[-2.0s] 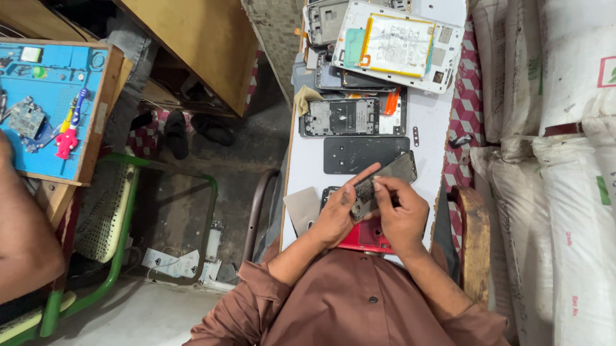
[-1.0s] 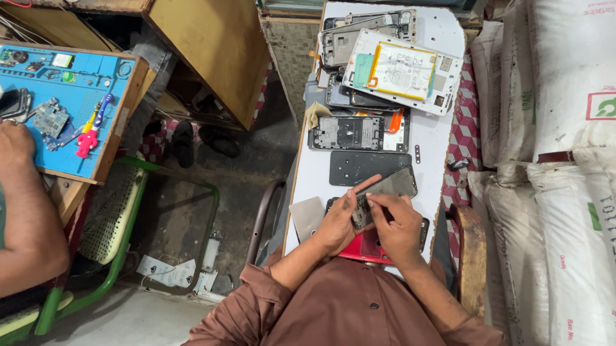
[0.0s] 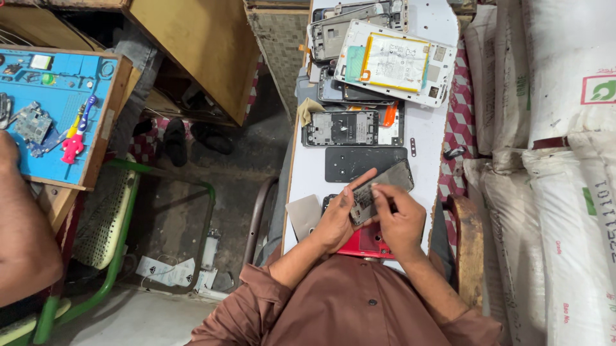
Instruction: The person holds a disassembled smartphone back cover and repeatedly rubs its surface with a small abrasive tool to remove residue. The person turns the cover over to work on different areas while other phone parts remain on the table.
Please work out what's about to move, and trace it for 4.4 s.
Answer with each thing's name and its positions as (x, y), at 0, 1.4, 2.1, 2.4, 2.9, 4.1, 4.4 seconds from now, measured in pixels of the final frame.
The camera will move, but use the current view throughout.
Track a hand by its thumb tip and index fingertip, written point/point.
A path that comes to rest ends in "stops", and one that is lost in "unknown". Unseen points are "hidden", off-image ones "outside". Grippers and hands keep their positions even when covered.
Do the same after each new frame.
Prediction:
small scraping tool: (373, 186) (362, 192) (367, 183) (368, 182) (370, 174) (367, 176) (366, 179)
left hand: (343, 188)/(372, 174) (342, 183)/(373, 170) (343, 175)/(374, 164) (342, 177)/(372, 163) (343, 171)/(375, 161) stops
right hand: (375, 193)/(373, 185) (365, 201)/(364, 193) (370, 191)/(369, 182) (371, 190)/(370, 181) (373, 183)/(371, 174) (369, 186)/(369, 176) (367, 187)/(368, 177)

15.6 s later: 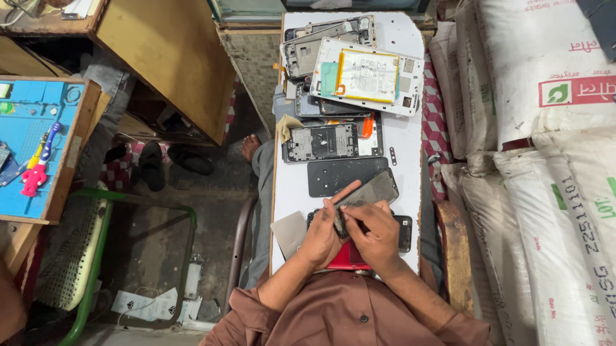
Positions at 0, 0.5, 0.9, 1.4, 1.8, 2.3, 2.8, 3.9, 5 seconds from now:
small scraping tool: (343, 209) (346, 205) (342, 210) (342, 211) (347, 204) (356, 197) (351, 205) (344, 208) (366, 193)
right hand: (346, 217)/(344, 209) (349, 214)/(349, 206) (344, 217)/(342, 210) (342, 220)/(341, 214) (349, 212)/(350, 204) (357, 205)/(358, 196) (352, 212)/(353, 209) (345, 215)/(346, 209) (365, 201)/(364, 194)

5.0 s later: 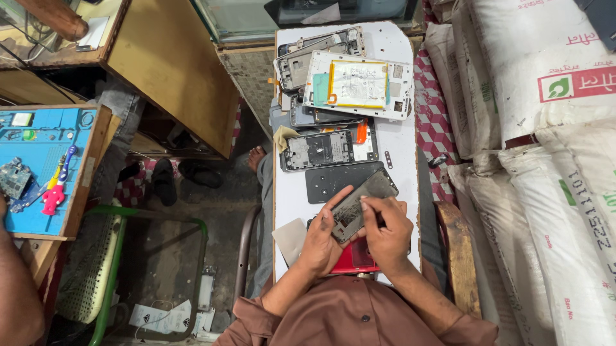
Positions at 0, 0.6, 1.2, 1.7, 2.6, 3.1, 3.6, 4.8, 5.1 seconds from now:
small scraping tool: (363, 198) (363, 197) (359, 200) (357, 201) (363, 197) (359, 198) (361, 198) (375, 199) (381, 198)
left hand: (323, 208)/(349, 189) (323, 209)/(350, 188) (320, 209)/(348, 189) (319, 207)/(348, 186) (320, 207)/(348, 187) (319, 207)/(348, 187) (320, 207)/(349, 186) (340, 213)/(355, 202) (349, 212)/(361, 194)
right hand: (363, 206)/(361, 199) (363, 207)/(360, 199) (361, 207)/(360, 199) (359, 208)/(359, 199) (364, 203)/(363, 196) (360, 206)/(359, 199) (362, 207)/(361, 202) (375, 201)/(377, 199) (382, 200)/(381, 197)

